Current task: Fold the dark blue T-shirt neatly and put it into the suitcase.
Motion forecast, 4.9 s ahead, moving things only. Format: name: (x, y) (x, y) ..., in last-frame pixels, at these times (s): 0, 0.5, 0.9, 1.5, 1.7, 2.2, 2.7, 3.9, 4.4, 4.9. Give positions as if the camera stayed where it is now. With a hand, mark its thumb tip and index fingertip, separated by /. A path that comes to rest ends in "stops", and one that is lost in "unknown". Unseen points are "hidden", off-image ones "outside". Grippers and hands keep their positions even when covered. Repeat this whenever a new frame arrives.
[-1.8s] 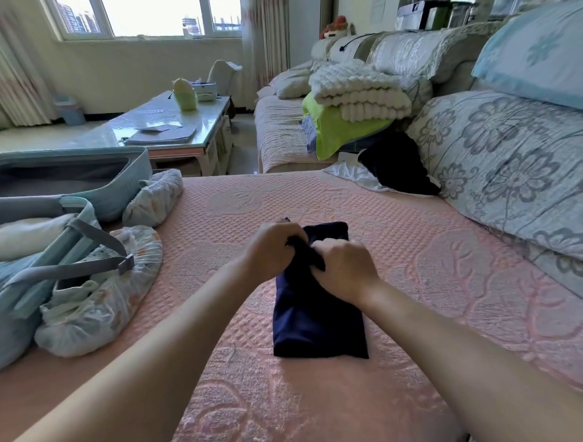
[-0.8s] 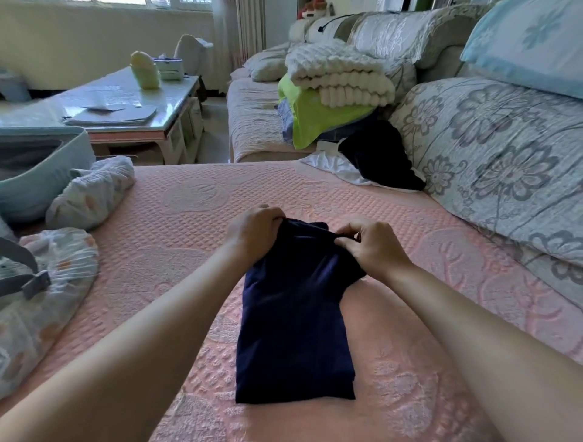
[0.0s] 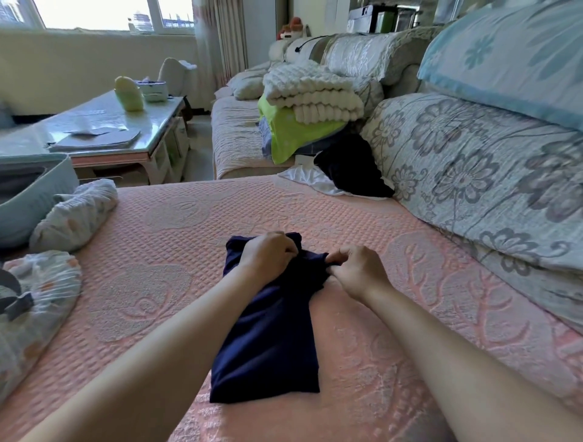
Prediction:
dark blue T-shirt: (273, 321) (276, 323) (279, 322) (273, 318) (272, 316) (271, 317) (270, 312) (264, 303) (271, 319) (271, 317)
left hand: (293, 250)/(298, 250) (293, 254)/(297, 248) (296, 260)/(293, 252) (261, 250)/(268, 242) (266, 258)/(264, 238) (261, 273)/(254, 244) (256, 384)/(263, 315) (324, 307)/(326, 295) (249, 298)/(231, 290) (272, 318)/(256, 271)
right hand: (327, 269)/(324, 261) (319, 269)/(314, 263) (323, 245)/(319, 253) (311, 248)/(317, 240) (311, 240)/(318, 246) (283, 279)/(276, 271) (284, 321)/(308, 333) (325, 267)/(331, 270) (268, 236)/(268, 241) (261, 285)/(263, 253)

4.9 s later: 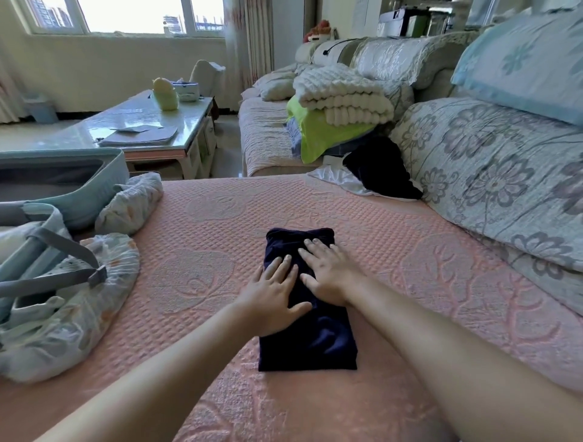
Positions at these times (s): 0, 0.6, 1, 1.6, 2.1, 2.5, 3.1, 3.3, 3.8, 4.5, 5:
dark blue T-shirt: (308, 303) (300, 301) (300, 292) (304, 263) (300, 260) (293, 300) (295, 292) (292, 289) (289, 314) (279, 316) (243, 310)
left hand: (311, 302)/(295, 260) (293, 379)/(298, 310) (273, 321)/(288, 315) (304, 294)/(306, 260) (290, 293)/(298, 259) (268, 291)/(273, 285) (293, 273)/(294, 253) (287, 276)/(281, 253) (243, 293)/(257, 265) (269, 286)/(258, 284) (235, 316)/(244, 256)
right hand: (300, 273)/(300, 245) (311, 372)/(300, 309) (334, 323)/(311, 302) (323, 254)/(330, 249) (318, 299)/(308, 258) (321, 291)/(320, 288) (303, 275)/(297, 255) (304, 280)/(299, 258) (289, 297)/(303, 289) (283, 316)/(288, 262) (273, 295)/(266, 276)

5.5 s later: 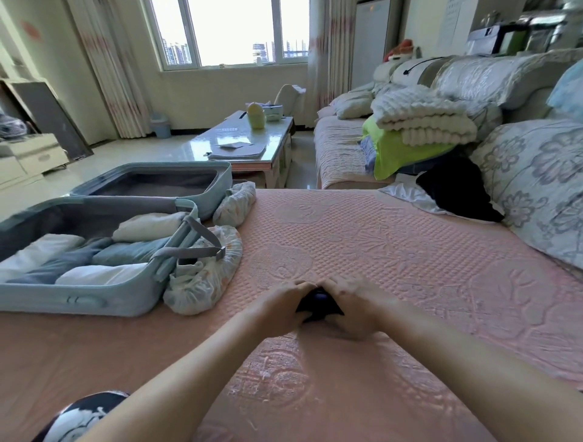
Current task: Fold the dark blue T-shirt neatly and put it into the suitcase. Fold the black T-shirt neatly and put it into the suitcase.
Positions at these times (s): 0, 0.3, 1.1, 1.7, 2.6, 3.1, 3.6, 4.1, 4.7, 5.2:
dark blue T-shirt: (319, 303) (263, 265) (87, 215) (94, 229) (107, 225) (114, 220) stops
black Superman T-shirt: (456, 190) (456, 190) (456, 190) (456, 190) (456, 190) (456, 190) (456, 190) (456, 186) (454, 205) (405, 263)
left hand: (313, 310)/(319, 287) (255, 267)/(262, 248) (53, 231)/(45, 223) (79, 222)/(81, 217) (99, 212)/(96, 207) (251, 179)/(253, 179) (444, 197)/(444, 191) (449, 210)/(454, 197) (425, 219)/(429, 223) (355, 269)/(349, 273)
right hand: (322, 316)/(320, 288) (269, 271)/(261, 248) (85, 203)/(81, 195) (101, 218)/(93, 215) (102, 219)/(108, 213) (263, 194)/(262, 194) (458, 207)/(450, 204) (467, 214)/(464, 214) (438, 226)/(438, 212) (373, 281)/(373, 284)

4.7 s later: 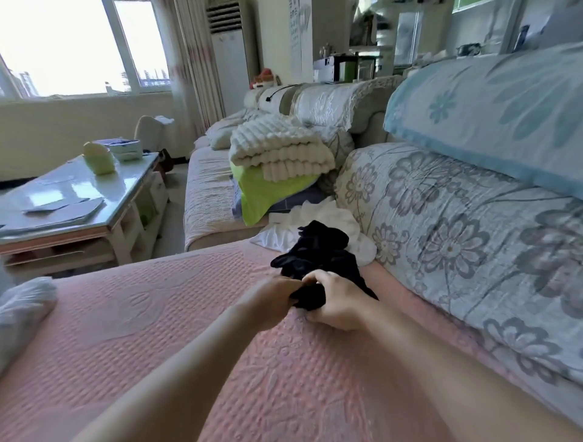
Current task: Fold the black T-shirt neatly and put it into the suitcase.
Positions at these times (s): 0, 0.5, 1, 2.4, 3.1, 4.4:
black Superman T-shirt: (321, 264) (250, 432) outside outside outside outside
left hand: (289, 296)/(296, 299) outside outside/(202, 434) outside outside outside
right hand: (303, 310)/(301, 285) outside outside/(242, 438) outside outside outside

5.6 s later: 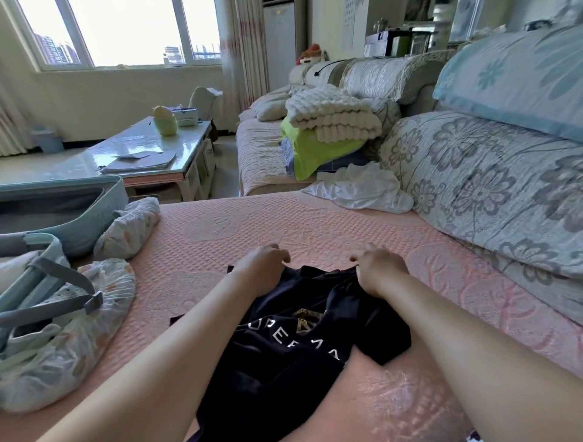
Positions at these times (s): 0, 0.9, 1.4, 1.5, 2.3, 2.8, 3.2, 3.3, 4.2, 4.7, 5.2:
black Superman T-shirt: (291, 346) (257, 322) (263, 322) (265, 322) (267, 328) (262, 329) (295, 356) (297, 353) (295, 324) (289, 323) (284, 320)
left hand: (280, 262)/(288, 258) (219, 253)/(211, 217) (316, 318)/(289, 298) (305, 309)/(291, 306) (208, 285)/(223, 277) (195, 377)/(223, 348) (252, 361)/(250, 380) (248, 331)/(249, 344) (232, 277)/(231, 287) (165, 254)/(174, 250) (173, 272)/(179, 264)
right hand: (361, 266)/(350, 256) (297, 259)/(283, 239) (334, 298)/(316, 263) (334, 275)/(314, 266) (266, 292)/(252, 288) (285, 397)/(257, 367) (341, 354)/(350, 381) (317, 331)/(317, 354) (254, 259)/(248, 255) (239, 256)/(237, 250) (248, 261)/(252, 241)

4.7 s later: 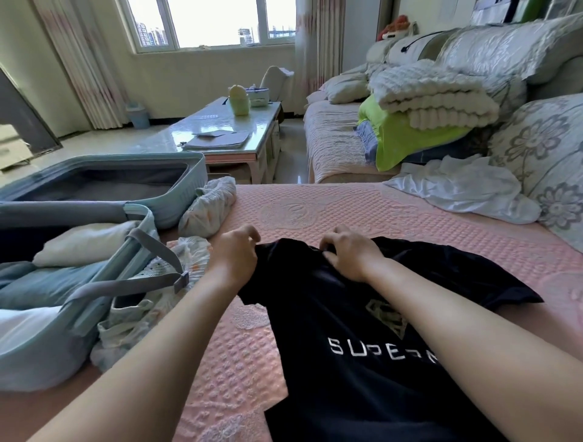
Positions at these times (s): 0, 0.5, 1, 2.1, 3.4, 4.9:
black Superman T-shirt: (378, 342) (370, 335) (355, 312) (347, 291) (383, 333) (375, 392)
left hand: (249, 241)/(258, 238) (254, 261)/(259, 253) (246, 237)/(248, 235) (372, 232)/(357, 233) (383, 353)/(375, 334) outside
right hand: (323, 253)/(320, 246) (330, 259)/(334, 236) (319, 223)/(318, 219) (430, 242)/(434, 240) (389, 298)/(381, 294) outside/(529, 410)

